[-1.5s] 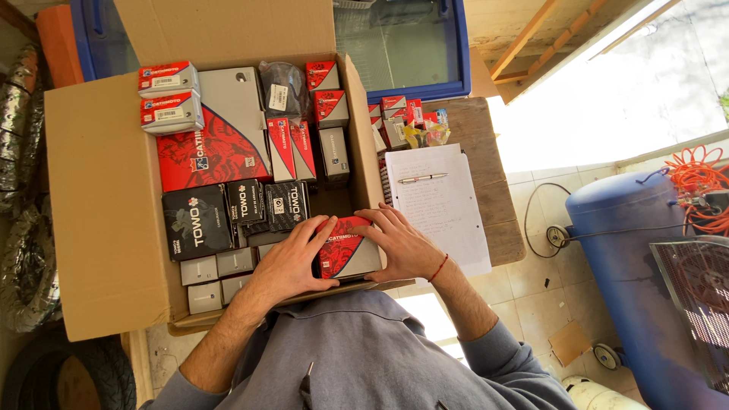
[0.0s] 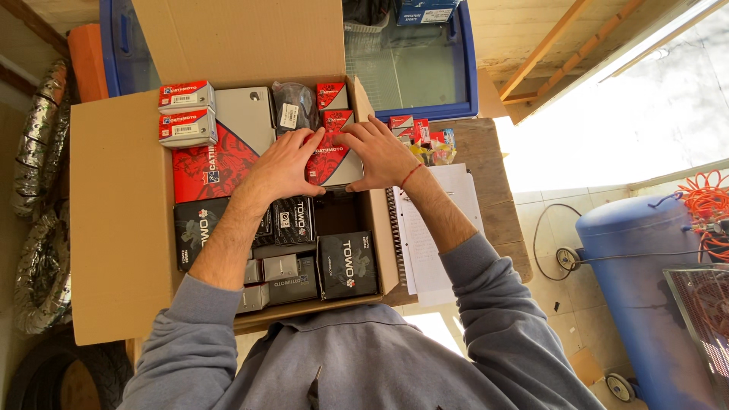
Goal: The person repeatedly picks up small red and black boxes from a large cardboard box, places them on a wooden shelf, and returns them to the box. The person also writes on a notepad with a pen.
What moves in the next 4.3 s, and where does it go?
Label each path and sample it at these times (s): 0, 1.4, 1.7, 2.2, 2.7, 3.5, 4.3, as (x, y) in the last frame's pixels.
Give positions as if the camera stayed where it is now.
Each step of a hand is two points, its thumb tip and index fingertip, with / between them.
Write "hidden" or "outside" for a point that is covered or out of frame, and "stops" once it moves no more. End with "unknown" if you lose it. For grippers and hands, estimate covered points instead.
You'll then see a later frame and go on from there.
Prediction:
left hand: (324, 197)/(322, 130) (317, 202)/(316, 151) (343, 251)/(348, 215) (390, 272)/(397, 257) (429, 251)/(426, 230) (431, 265)/(428, 223) (434, 268)/(429, 222)
right hand: (348, 192)/(335, 141) (372, 218)/(367, 185) (392, 250)/(389, 224) (411, 260)/(412, 237) (435, 201)/(433, 188) (436, 190)/(436, 184) (421, 192)/(418, 189)

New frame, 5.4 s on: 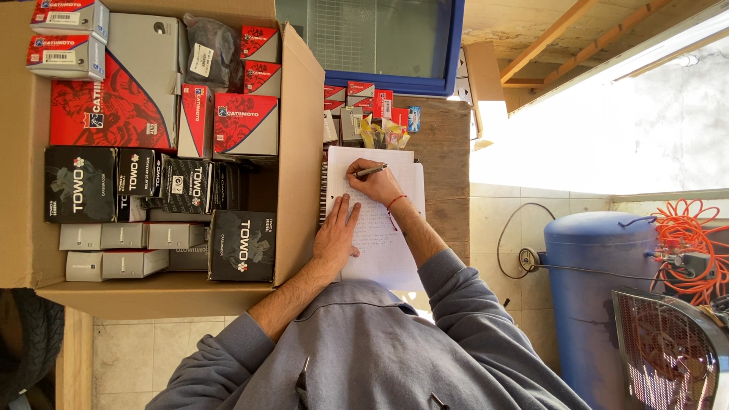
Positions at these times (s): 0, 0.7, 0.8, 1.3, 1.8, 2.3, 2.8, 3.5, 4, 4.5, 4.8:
silver pen: (369, 170) (381, 162) (389, 163) (370, 179) (364, 183) stops
right hand: (347, 179)/(347, 174) (359, 165)/(358, 156) (369, 165)/(369, 157) (385, 187)/(389, 182) (378, 185)/(380, 180) (378, 183)/(380, 181) (378, 186)/(380, 181) (386, 197)/(387, 188) (380, 187)/(381, 181) (380, 187)/(382, 178) (387, 205)/(390, 193)

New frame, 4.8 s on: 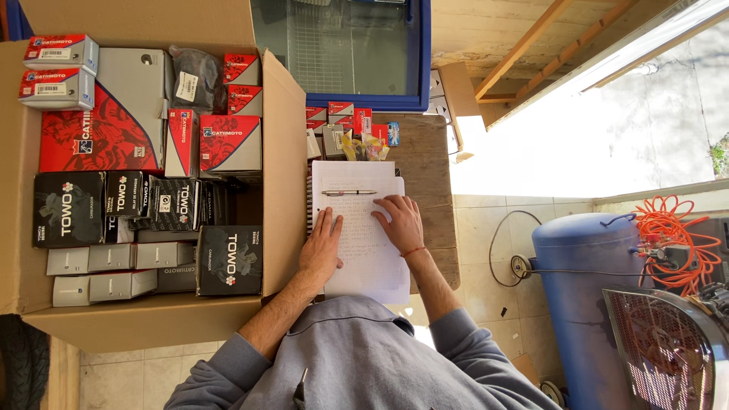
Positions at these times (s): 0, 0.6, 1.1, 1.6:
left hand: (343, 269)/(340, 218) (342, 267)/(338, 221) (314, 277)/(321, 252) (107, 321)/(83, 303)
right hand: (372, 213)/(374, 201) (366, 239)/(364, 230) (331, 258)/(327, 247) (228, 323)/(222, 307)

